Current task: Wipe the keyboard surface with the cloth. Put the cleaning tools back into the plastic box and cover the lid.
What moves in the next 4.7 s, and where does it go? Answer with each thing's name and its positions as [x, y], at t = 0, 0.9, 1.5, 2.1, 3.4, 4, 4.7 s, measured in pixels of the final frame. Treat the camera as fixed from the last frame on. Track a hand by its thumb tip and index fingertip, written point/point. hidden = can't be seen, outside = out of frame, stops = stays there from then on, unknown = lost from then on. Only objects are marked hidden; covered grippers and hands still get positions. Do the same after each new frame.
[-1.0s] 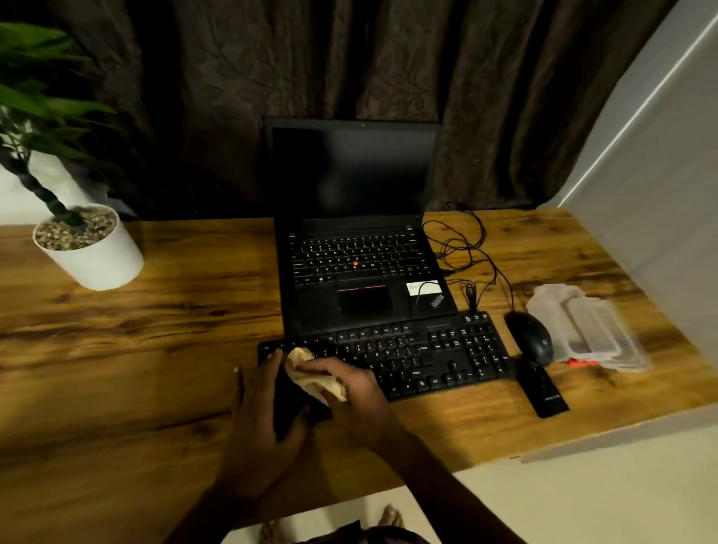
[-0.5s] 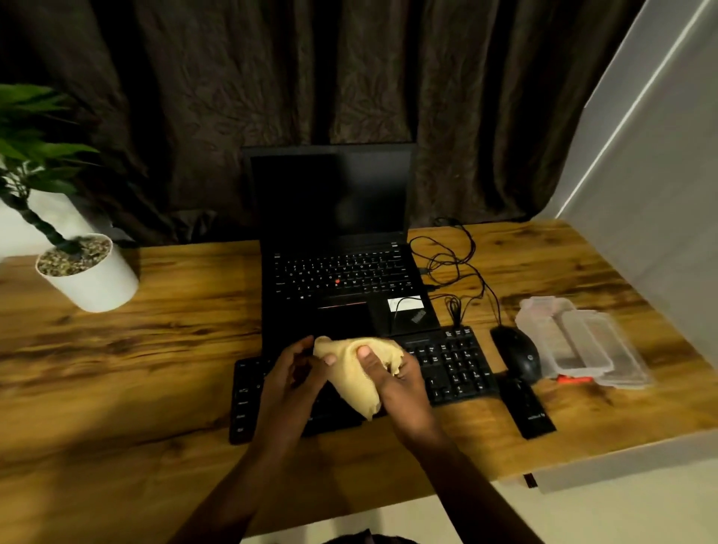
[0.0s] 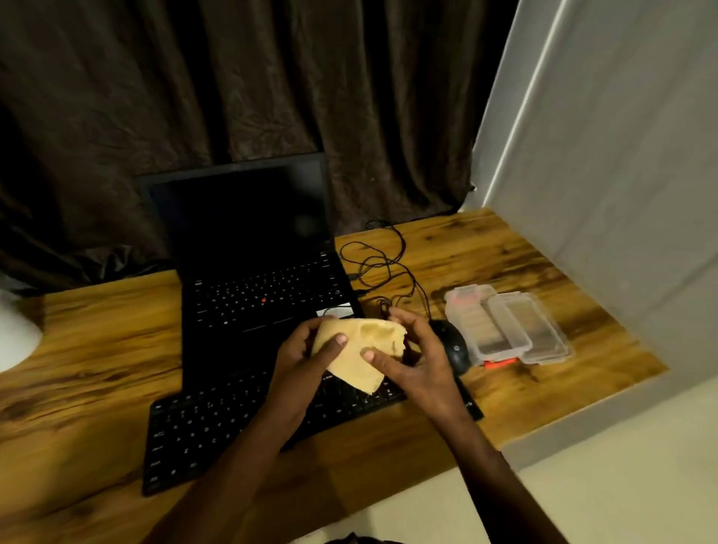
yellow cleaning cloth: [360, 351] [493, 307] [492, 297] [518, 300] stops
flat black cleaning brush: [470, 403] [470, 403] [470, 403] [470, 403] [484, 327] stops
clear plastic lid: [532, 328] [532, 328] [532, 328] [532, 328] [532, 328] [527, 321] [492, 312]
left hand: [343, 340]/[338, 322] [473, 328]/[477, 294] [476, 342]/[481, 318] [438, 322]/[454, 298] [469, 341]/[468, 304] [467, 342]/[467, 305] [447, 345]/[456, 297]
right hand: [367, 354]/[387, 311] [496, 316]/[500, 304] [481, 321]/[477, 307] [481, 332]/[477, 329] [475, 319]/[493, 301] [535, 331]/[558, 317] [473, 335]/[484, 310]

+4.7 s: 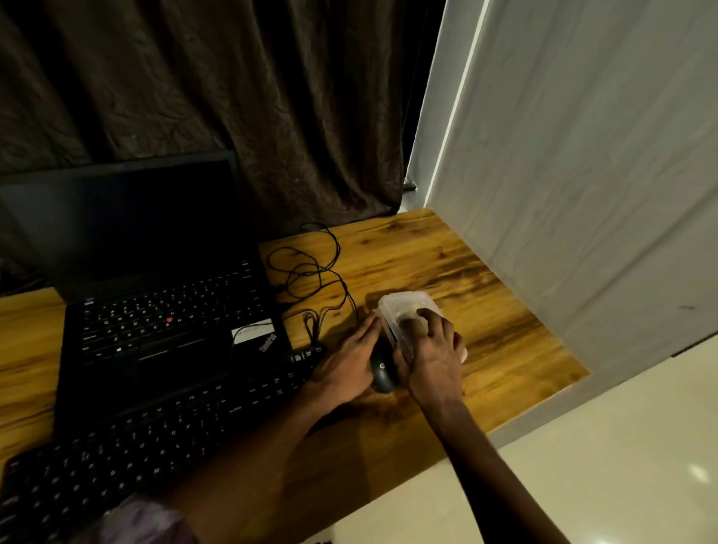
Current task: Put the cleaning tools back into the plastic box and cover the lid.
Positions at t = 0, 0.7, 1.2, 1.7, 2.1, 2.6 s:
left hand: [372, 362]/[382, 310] [401, 316]/[388, 290] [403, 327]/[381, 288] [397, 325]/[380, 289] [403, 324]/[385, 297] [400, 324]/[385, 292]
right hand: [398, 352]/[410, 324] [419, 359]/[416, 342] [450, 358]/[457, 363] [448, 378]/[456, 346] [438, 373]/[449, 350] [448, 368]/[458, 344]

